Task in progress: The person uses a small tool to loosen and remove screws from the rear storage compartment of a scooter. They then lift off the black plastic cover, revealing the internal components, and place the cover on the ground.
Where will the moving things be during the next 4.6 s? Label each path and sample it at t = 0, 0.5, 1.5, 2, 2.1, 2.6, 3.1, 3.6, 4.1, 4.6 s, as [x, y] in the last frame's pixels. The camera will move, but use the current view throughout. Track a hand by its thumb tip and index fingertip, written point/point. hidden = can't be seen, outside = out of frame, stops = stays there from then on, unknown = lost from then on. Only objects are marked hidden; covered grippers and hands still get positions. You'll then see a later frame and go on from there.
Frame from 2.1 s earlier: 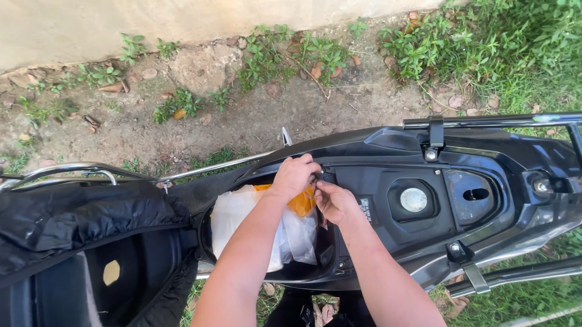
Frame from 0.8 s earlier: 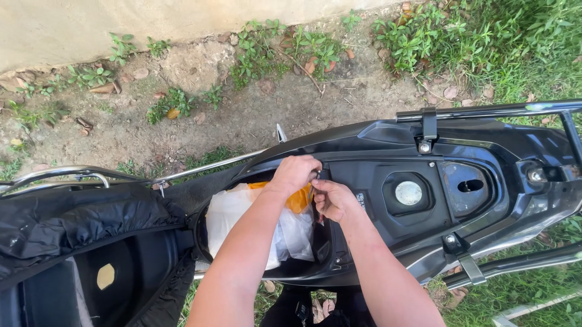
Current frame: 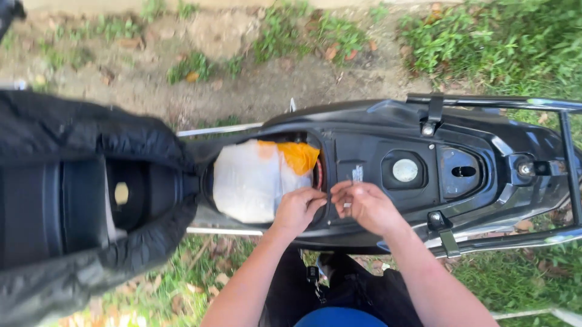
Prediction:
small hex key: [344, 202] [340, 204] [323, 210] stops
left hand: [324, 199]/[326, 198] [318, 220]/[324, 216] [326, 217]/[326, 215] [328, 217]/[327, 216] [328, 218]/[327, 216] [327, 219]/[325, 220] [327, 215]/[326, 214] [327, 216]/[325, 216] [330, 217]/[325, 218] [328, 219]/[329, 218]
right hand: [353, 188]/[333, 189] [349, 192]/[343, 195] [322, 202]/[315, 199] [322, 203]/[316, 200] [321, 204]/[315, 200] [314, 204]/[310, 201] [319, 202]/[314, 201] [318, 197]/[313, 200] [316, 202]/[309, 203] [310, 209]/[306, 213]

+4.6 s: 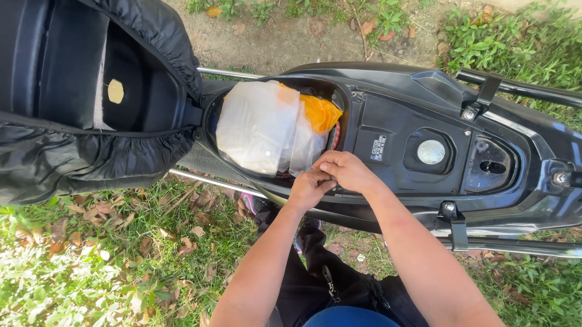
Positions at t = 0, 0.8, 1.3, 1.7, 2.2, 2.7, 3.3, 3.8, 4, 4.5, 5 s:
small hex key: [329, 173] [329, 171] [327, 170] [325, 169] [325, 162] [324, 165] [326, 163] [330, 170] [331, 169] [353, 150] [352, 176]
left hand: [335, 182]/[335, 182] [334, 181]/[332, 179] [334, 181]/[332, 179] [333, 180]/[330, 178] [334, 181]/[328, 182] [335, 180]/[328, 182] [336, 182]/[329, 182] [330, 191]/[333, 185] [329, 190]/[334, 184] [333, 189]/[328, 185] [333, 189]/[326, 189]
right hand: [320, 165]/[314, 168] [327, 157]/[322, 153] [322, 162]/[316, 162] [324, 161]/[321, 155] [324, 169]/[325, 161] [325, 173]/[327, 166] [326, 172]/[328, 164] [329, 171]/[325, 171] [331, 169]/[327, 171] [356, 158]/[348, 159] [356, 165]/[350, 162]

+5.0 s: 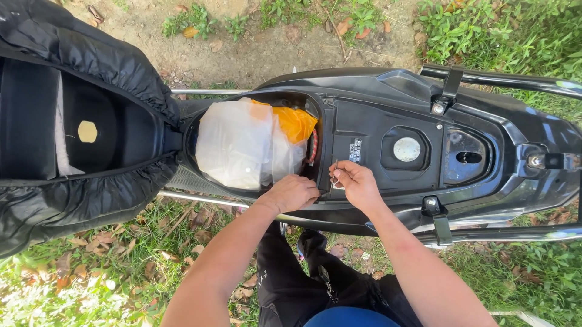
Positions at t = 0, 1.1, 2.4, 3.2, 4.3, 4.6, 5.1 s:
small hex key: [334, 182] [316, 176] hidden hidden hidden hidden [320, 175]
left hand: [318, 196]/[311, 197] [314, 195]/[318, 186] [318, 189]/[318, 186] [315, 188]/[310, 192] [316, 190]/[310, 193] [316, 198]/[317, 194] [316, 195]/[319, 193]
right hand: [336, 171]/[330, 168] [318, 173]/[313, 173] [310, 179]/[309, 175] [308, 185]/[305, 178] [305, 186]/[305, 178] [309, 183]/[309, 179] [321, 169]/[318, 164]

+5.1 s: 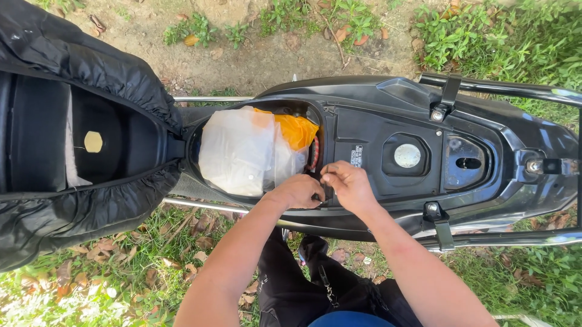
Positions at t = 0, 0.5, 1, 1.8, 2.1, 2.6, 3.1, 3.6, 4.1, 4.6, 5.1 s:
small hex key: [325, 182] [373, 210] [372, 212] [374, 208] hidden hidden hidden hidden hidden hidden [478, 307]
small silver screw: [438, 133] [438, 133] [438, 133] [438, 133] [438, 133] [438, 133] [438, 133] [438, 133] [433, 131] [385, 159] [430, 267]
bunch of small screws: hidden hidden hidden hidden [325, 207] hidden hidden hidden hidden [384, 159] [430, 266]
left hand: [320, 201]/[323, 199] [319, 203]/[318, 200] [318, 205]/[314, 201] [314, 165]/[310, 182] [329, 203]/[331, 200] [404, 135]/[407, 119] [425, 128]/[428, 115] [432, 127]/[432, 114] [444, 131]/[431, 128] [385, 151]/[383, 154] [415, 237]/[450, 247]
right hand: [325, 176]/[322, 171] [377, 201]/[375, 194] [378, 201]/[376, 196] [379, 197]/[377, 193] [418, 179]/[419, 179] [433, 164]/[441, 164] [443, 155]/[442, 150] [442, 139]/[443, 128] [440, 142]/[442, 132] [462, 157]/[464, 158] [483, 305]/[455, 260]

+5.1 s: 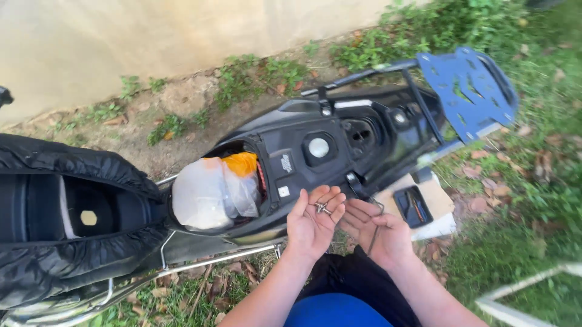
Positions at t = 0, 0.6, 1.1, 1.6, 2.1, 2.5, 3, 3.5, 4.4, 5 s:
small hex key: [376, 227] outside outside outside outside outside outside hidden hidden hidden
bunch of small screws: [321, 207] hidden hidden hidden hidden hidden hidden hidden outside hidden
left hand: [302, 190]/[327, 188] outside outside outside outside outside outside outside outside outside
right hand: [376, 223]/[350, 200] outside outside outside outside outside outside outside outside outside

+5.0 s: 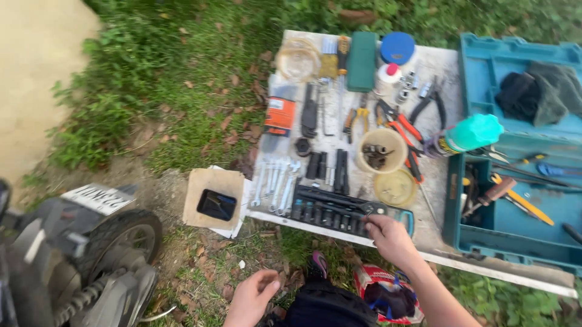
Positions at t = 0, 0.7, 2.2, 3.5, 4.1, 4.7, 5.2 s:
black plastic cover panel: outside outside outside outside outside [11, 254] outside
left hand: [278, 281]/[279, 274] outside outside outside outside outside outside
right hand: [369, 225]/[362, 223] outside outside [4, 299]/[16, 289] outside [41, 248]/[50, 244] outside

